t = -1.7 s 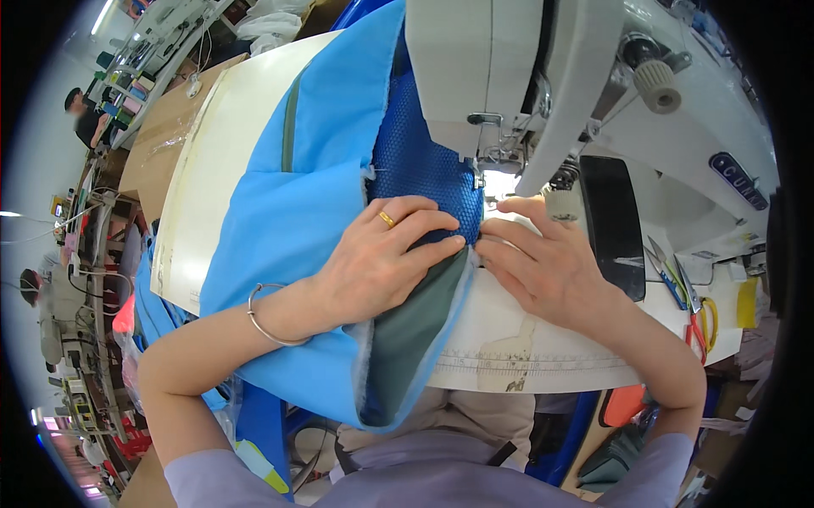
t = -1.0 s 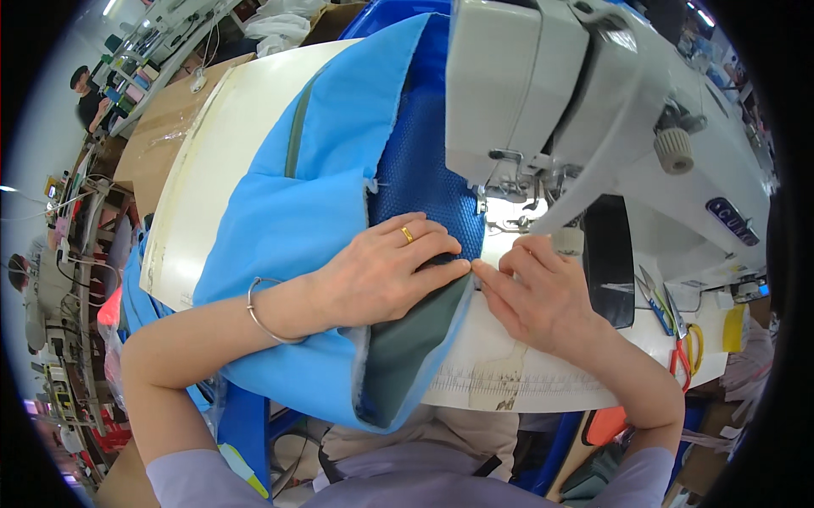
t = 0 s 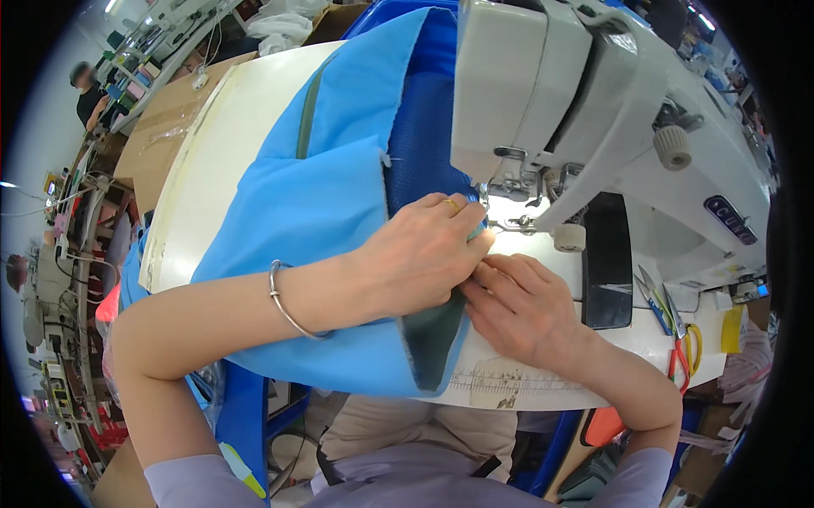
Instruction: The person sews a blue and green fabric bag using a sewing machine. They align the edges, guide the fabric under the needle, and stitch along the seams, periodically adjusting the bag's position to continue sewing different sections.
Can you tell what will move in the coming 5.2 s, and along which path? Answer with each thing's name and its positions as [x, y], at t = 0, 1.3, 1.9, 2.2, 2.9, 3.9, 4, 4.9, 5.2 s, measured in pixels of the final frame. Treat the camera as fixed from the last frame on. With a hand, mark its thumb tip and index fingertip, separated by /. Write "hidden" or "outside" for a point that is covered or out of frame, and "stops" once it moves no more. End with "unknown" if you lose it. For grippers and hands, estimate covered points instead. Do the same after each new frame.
blue and green fabric bag: [350, 213] [352, 221] [345, 217] [338, 205] [340, 203] stops
left hand: [441, 265]/[483, 238] [344, 345]/[360, 307] [381, 350]/[417, 328] [438, 260]/[472, 228] [455, 257]/[450, 236] [455, 257]/[466, 243] [451, 259]/[467, 246] [442, 256]/[481, 239] [439, 244]/[469, 221]
right hand: [476, 308]/[470, 282] [472, 308]/[455, 289] [469, 324]/[459, 297] [470, 326]/[460, 296] [498, 258]/[495, 226] [483, 284]/[478, 274] [484, 283]/[479, 273] [500, 262]/[493, 241] [498, 258]/[491, 231]

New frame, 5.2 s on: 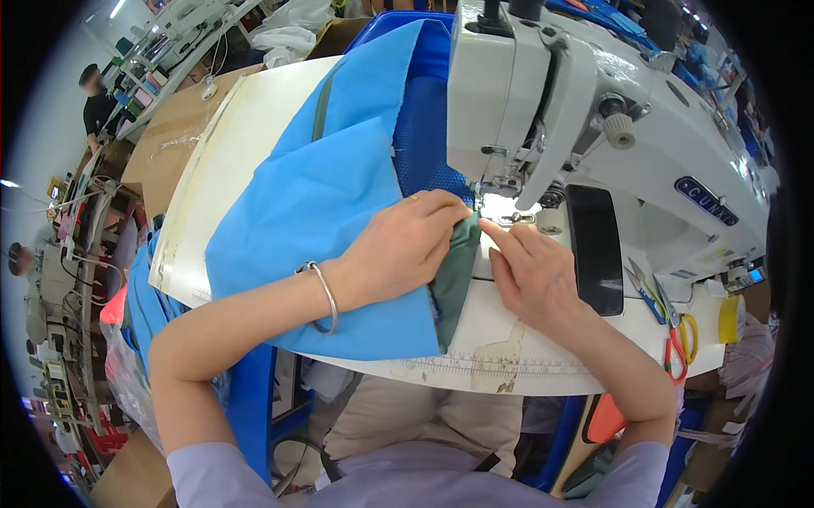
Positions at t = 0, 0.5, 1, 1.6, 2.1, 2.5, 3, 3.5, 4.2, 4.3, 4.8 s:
blue and green fabric bag: [350, 201] [350, 201] [351, 200] [344, 226] [312, 299] [341, 254] [339, 273] [346, 277] [350, 269] [357, 268] [361, 257]
left hand: [439, 242]/[467, 221] [436, 248]/[470, 225] [439, 242]/[477, 223] [264, 128]/[281, 137] [199, 368]/[194, 339] [356, 331]/[356, 270] [401, 154]/[405, 127] [408, 276]/[441, 252] [421, 312]/[460, 289] [419, 313]/[461, 294] [432, 318]/[474, 304]
right hand: [494, 255]/[487, 230] [493, 256]/[485, 231] [493, 257]/[484, 237] [439, 306]/[430, 275] [367, 464]/[334, 456] [399, 345]/[420, 316] [350, 421]/[336, 396] [361, 454]/[358, 447] [378, 456]/[367, 448] [381, 456]/[371, 449] [412, 439]/[396, 435]

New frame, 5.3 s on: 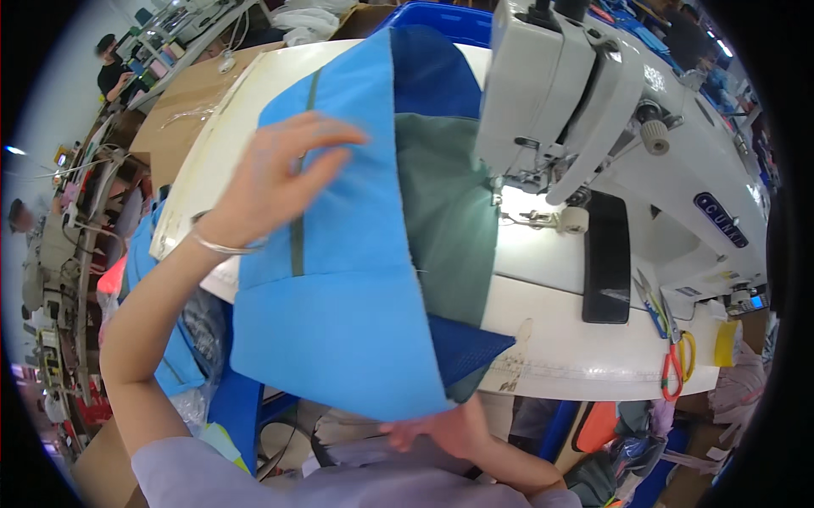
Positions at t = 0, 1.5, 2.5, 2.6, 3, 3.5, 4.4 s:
blue and green fabric bag: [375, 235] [315, 319] [356, 257] [356, 256] [372, 248] [356, 280] [362, 253]
left hand: [344, 167]/[352, 155] [112, 244]/[94, 161] [448, 136]/[429, 117] [449, 142]/[440, 120] [429, 304]/[476, 258] [409, 316]/[459, 284] [453, 289]/[488, 275]
right hand: [449, 381]/[399, 411] [344, 448]/[344, 439] [341, 446]/[330, 425] [346, 444]/[334, 420] [377, 393]/[376, 366] [366, 444]/[369, 439] [397, 434]/[388, 421]

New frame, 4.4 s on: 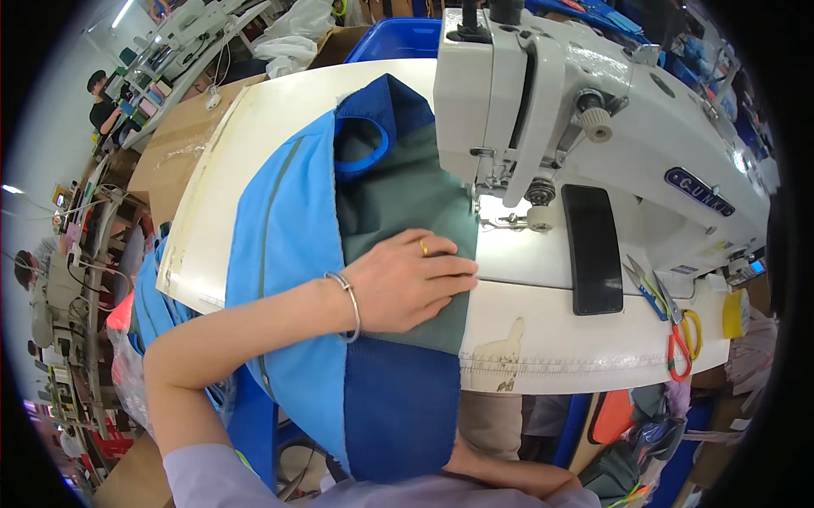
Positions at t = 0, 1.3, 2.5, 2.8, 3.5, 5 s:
blue and green fabric bag: [354, 273] [331, 297] [352, 322] [337, 308] [349, 307] [352, 320]
left hand: [441, 298]/[473, 281] [317, 409]/[348, 356] [369, 421]/[416, 420] [353, 484]/[355, 477] [154, 358]/[140, 290] [302, 369]/[339, 374]
right hand: [407, 444]/[397, 432] [379, 445]/[370, 423] [389, 467]/[389, 462] [381, 491]/[375, 490] [382, 470]/[380, 458] outside/[359, 507]

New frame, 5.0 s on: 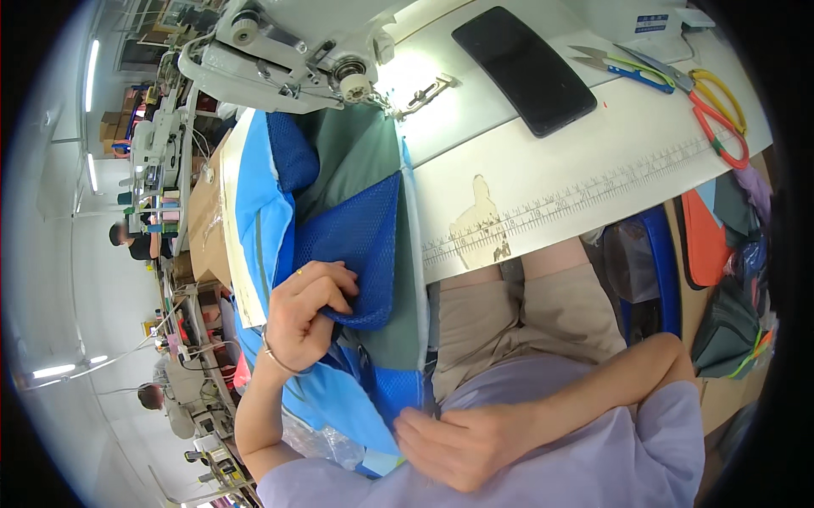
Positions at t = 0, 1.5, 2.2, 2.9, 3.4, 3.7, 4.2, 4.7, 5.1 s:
blue and green fabric bag: [333, 260] [334, 247] [331, 237] [337, 211] [333, 199] [329, 204] [317, 203] [328, 209] [333, 210]
left hand: [324, 319]/[346, 309] [425, 263]/[406, 265] [426, 245]/[421, 191] [424, 209]/[420, 162] [403, 176]/[405, 132] [404, 257]/[397, 184] [311, 208]/[325, 160] [407, 236]/[390, 219] [425, 272]/[423, 215]
right hand: [429, 444]/[412, 433] [454, 307]/[442, 289] [473, 287]/[450, 268] [475, 247]/[448, 230] [460, 206]/[432, 192] [458, 208]/[429, 193] [457, 276]/[430, 254] [458, 281]/[456, 262] [467, 274]/[469, 260]

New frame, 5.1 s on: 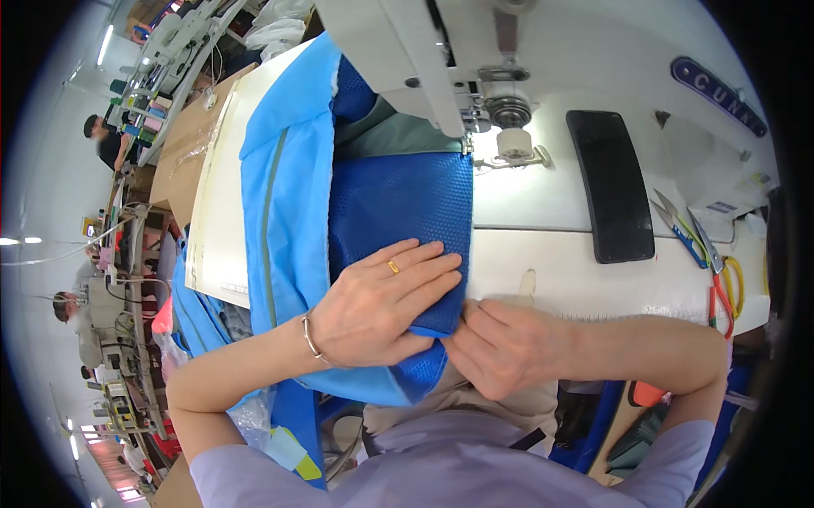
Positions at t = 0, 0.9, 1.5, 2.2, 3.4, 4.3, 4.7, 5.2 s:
blue and green fabric bag: [354, 222] [350, 162] [368, 192] [381, 199] [381, 197] [349, 152] [344, 145] [352, 154]
left hand: [429, 331]/[452, 275] [429, 229]/[462, 198] [412, 206]/[418, 191] [401, 237]/[432, 208] [406, 242]/[436, 219] [434, 212]/[464, 186] [435, 196]/[450, 176] [442, 186]/[445, 174]
right hand: [468, 347]/[476, 336] [482, 264]/[473, 248] [462, 326]/[458, 300] [456, 342]/[442, 311] [459, 339]/[447, 313] [474, 283]/[463, 259] [479, 285]/[464, 258] [469, 279]/[461, 261]

